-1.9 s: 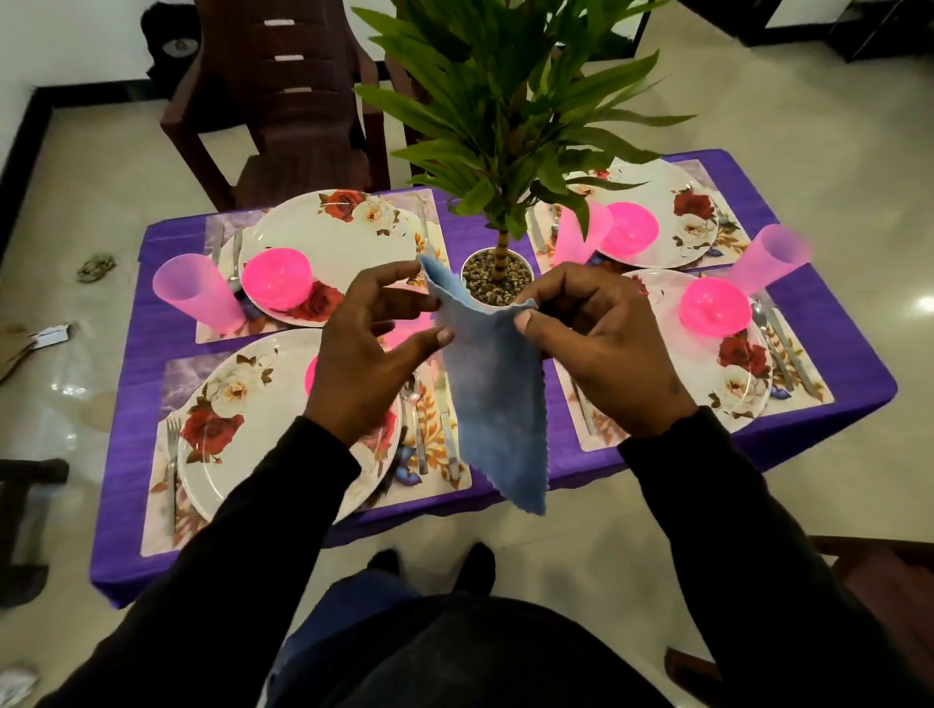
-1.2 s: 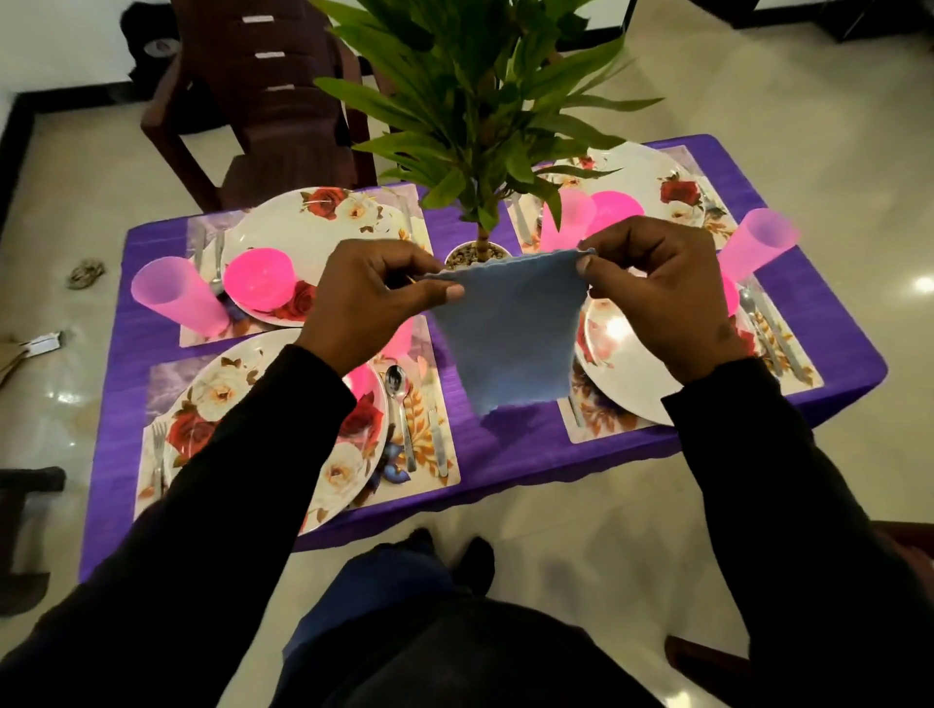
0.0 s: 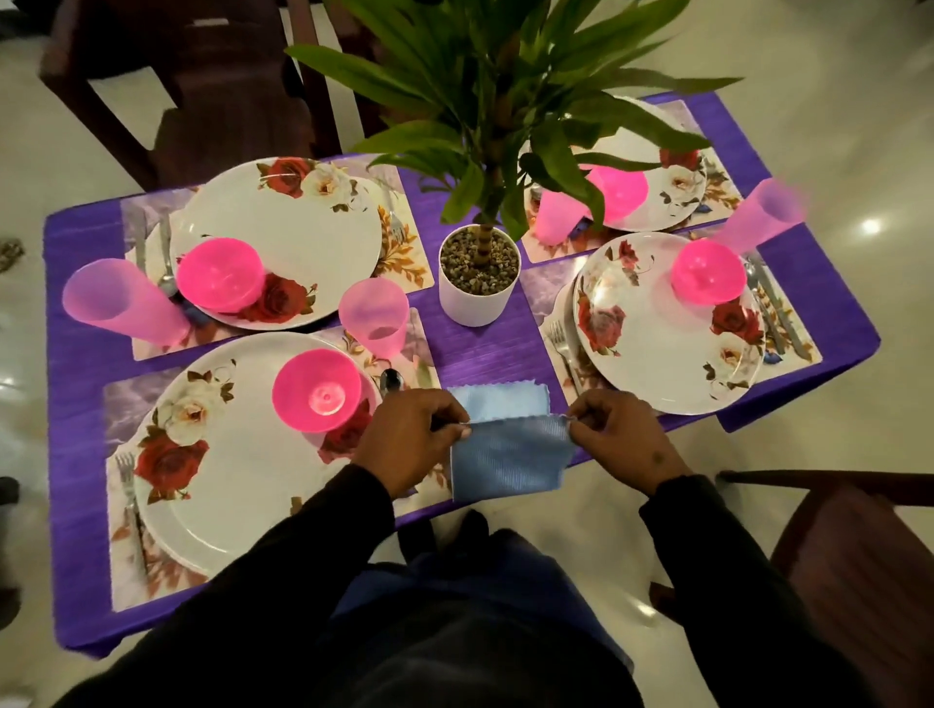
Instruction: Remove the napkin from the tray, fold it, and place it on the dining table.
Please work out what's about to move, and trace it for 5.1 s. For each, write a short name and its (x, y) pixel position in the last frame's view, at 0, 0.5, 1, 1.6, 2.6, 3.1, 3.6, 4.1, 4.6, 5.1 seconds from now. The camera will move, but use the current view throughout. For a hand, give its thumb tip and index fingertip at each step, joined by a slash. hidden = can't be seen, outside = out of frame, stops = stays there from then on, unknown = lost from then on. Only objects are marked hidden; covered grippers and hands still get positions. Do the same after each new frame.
light blue napkin: (505, 442) (500, 439) (497, 438) (503, 418) (503, 396) (499, 394) (504, 394) (494, 376) stops
left hand: (466, 426)/(466, 425) (448, 389)/(459, 390) (460, 393)/(462, 383) (469, 384)/(460, 370) (446, 372)/(449, 365) (446, 368)/(439, 363) (478, 362)/(467, 357) (534, 390)/(531, 399) (616, 656)/(608, 661) outside
right hand: (569, 424)/(569, 425) (548, 385)/(545, 388) (526, 392)/(526, 379) (523, 374)/(524, 365) (537, 347)/(537, 353) (533, 359)/(533, 350) (529, 341)/(536, 339) (542, 381)/(547, 388) (629, 649)/(625, 653) outside

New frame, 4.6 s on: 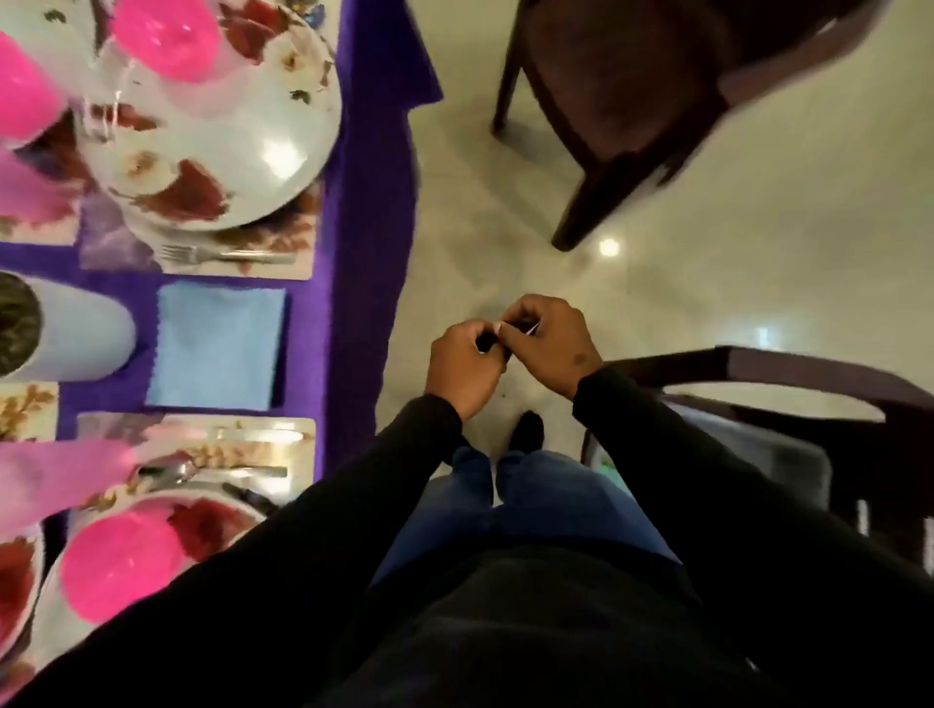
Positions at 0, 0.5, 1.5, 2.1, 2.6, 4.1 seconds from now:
teal green napkin: (609, 472) (609, 472) (643, 550) (678, 560) (825, 595) outside
left hand: (503, 343)/(506, 351) (692, 475)/(685, 474) (627, 531)/(620, 518) (642, 543)/(641, 540) (728, 581)/(725, 571) (524, 59)/outside
right hand: (502, 329)/(504, 334) (703, 464)/(699, 467) (635, 542)/(652, 521) (668, 546)/(674, 553) (784, 553)/(807, 581) outside

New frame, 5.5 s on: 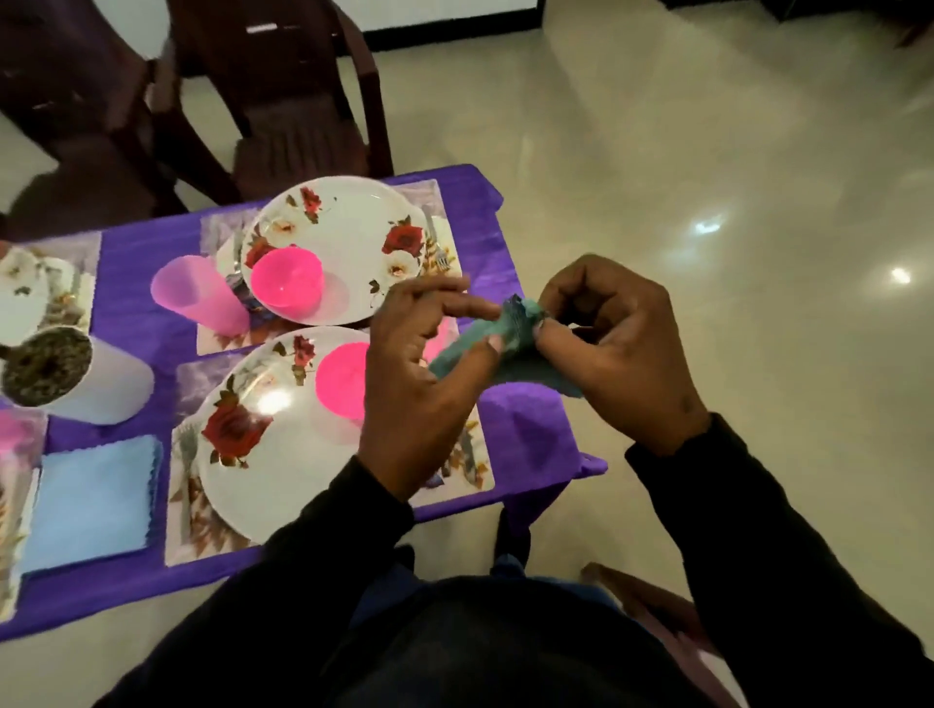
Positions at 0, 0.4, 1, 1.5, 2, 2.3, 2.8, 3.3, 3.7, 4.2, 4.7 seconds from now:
teal green napkin: (509, 353) (535, 402) (546, 332) (553, 286) (518, 424) (515, 417) (501, 409) (498, 410) (497, 412) (504, 408) (507, 403)
left hand: (495, 337)/(486, 310) (532, 389)/(520, 367) (483, 306)/(478, 298) (488, 293)/(482, 278) (495, 500)/(500, 489) (476, 454)/(476, 445) (446, 372)/(444, 372) (450, 373)/(443, 365) (451, 378)/(443, 372) (444, 395)/(441, 395) (450, 400)/(453, 392)
right hand: (535, 320)/(540, 315) (543, 319)/(532, 317) (590, 263)/(601, 262) (616, 267)/(618, 259) (601, 469)/(591, 469) (580, 439)/(576, 437) (536, 361)/(535, 364) (524, 370)/(519, 354) (529, 367)/(522, 358) (537, 368)/(526, 364) (537, 367)/(515, 355)

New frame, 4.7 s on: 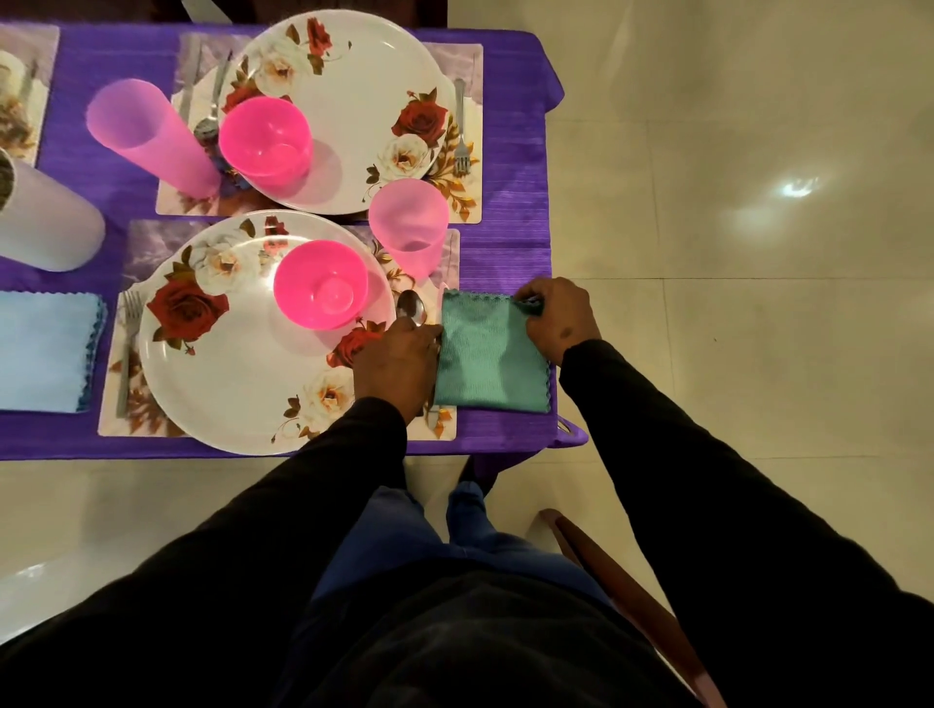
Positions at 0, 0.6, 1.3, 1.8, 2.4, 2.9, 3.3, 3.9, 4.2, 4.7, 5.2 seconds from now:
teal green napkin: (493, 352) (499, 351) (498, 351) (500, 351) (500, 350) (498, 349) (498, 350) (500, 349) (532, 339) stops
left hand: (428, 334)/(436, 324) (437, 340)/(433, 332) (433, 344)/(427, 330) (449, 355)/(442, 335) (448, 361)/(442, 338) (452, 368)/(445, 336) (445, 373)/(445, 341) (465, 359)/(454, 324) (408, 351)/(412, 337) (21, 510)/(43, 486) outside
right hand: (539, 319)/(519, 299) (537, 316)/(522, 297) (535, 318)/(520, 294) (557, 315)/(550, 284) (550, 306)/(551, 286) (548, 342)/(553, 324) (547, 374)/(556, 344) (532, 368)/(540, 341) (412, 334)/(413, 318) outside outside

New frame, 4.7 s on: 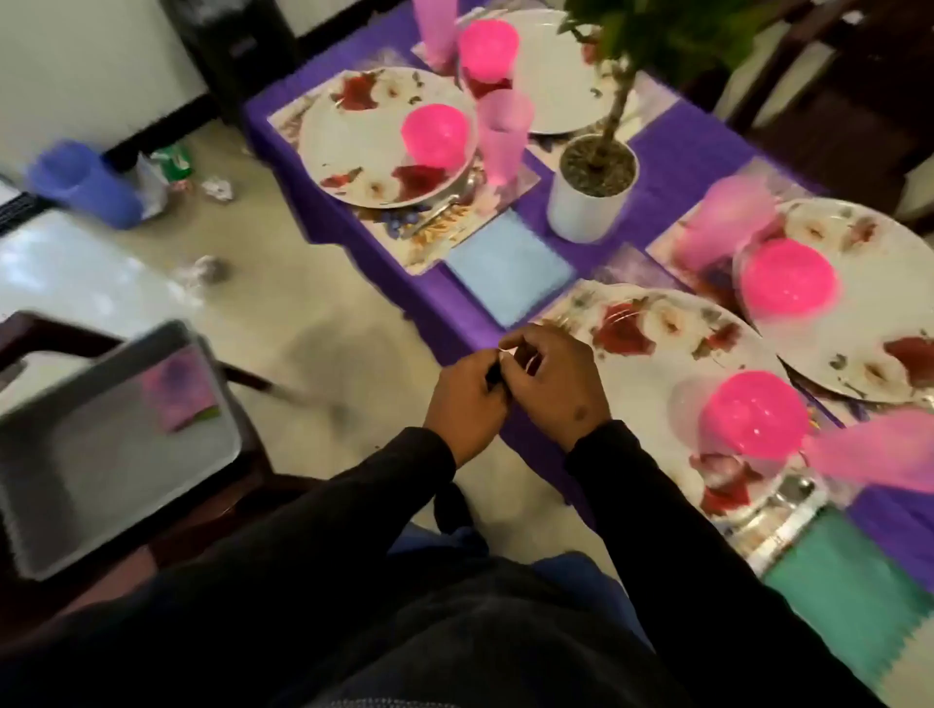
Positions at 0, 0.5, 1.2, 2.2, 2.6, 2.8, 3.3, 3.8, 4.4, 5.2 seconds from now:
pink stained napkin: (180, 387) (180, 387) (180, 387) (154, 378) (62, 360) (47, 329) (217, 307) (585, 416) (780, 515) outside
left hand: (498, 386)/(515, 381) (250, 389)/(257, 381) (156, 402)/(161, 397) (145, 412)/(146, 419) (56, 363)/(65, 375) (6, 318)/(8, 324) (181, 248)/(192, 252) (614, 313)/(621, 326) (880, 422)/(884, 441) outside
right hand: (504, 357)/(500, 351) (227, 382)/(226, 376) (156, 375)/(157, 371) (153, 411)/(153, 413) (62, 363)/(63, 370) (22, 324)/(19, 331) (188, 262)/(203, 281) (610, 340)/(616, 371) (885, 477)/(876, 477) outside

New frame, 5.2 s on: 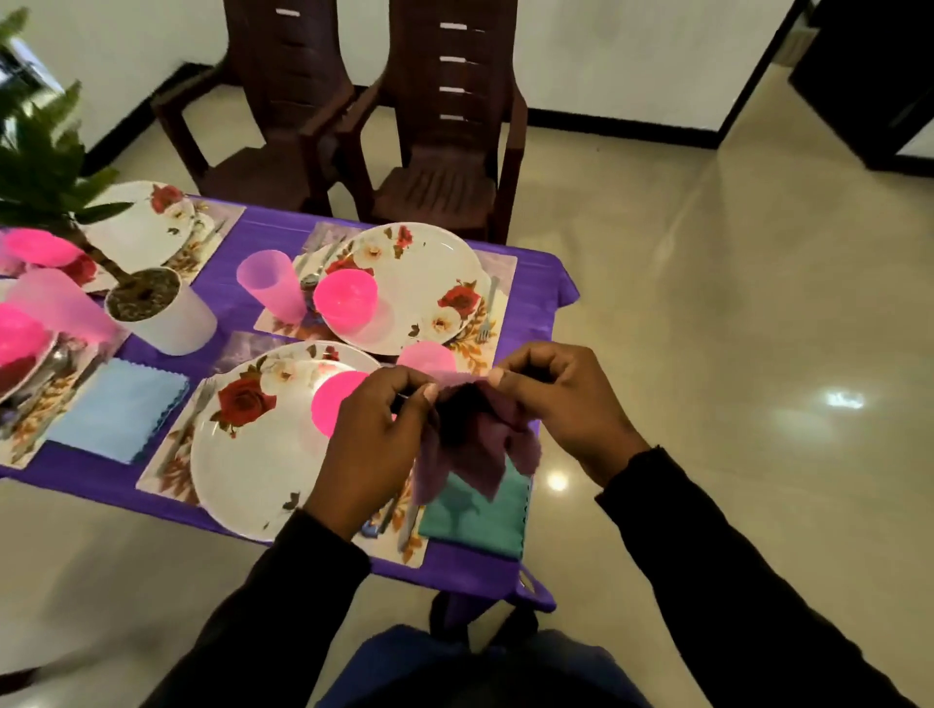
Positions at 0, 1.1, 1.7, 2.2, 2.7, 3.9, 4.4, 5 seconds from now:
pink stained napkin: (474, 435) (755, 192) (662, 40) outside (448, 18) (215, 46) (206, 57) (181, 73)
left hand: (426, 384)/(439, 392) (715, 198)/(689, 215) (604, 108)/(600, 113) (511, 43)/(513, 34) (407, 72)/(411, 73) (179, 75)/(180, 80) (168, 92)/(168, 100) (182, 127)/(145, 126)
right hand: (494, 370)/(498, 381) (760, 164)/(753, 168) outside outside outside (179, 72)/(173, 74) (159, 83)/(152, 83) (144, 91)/(142, 93)

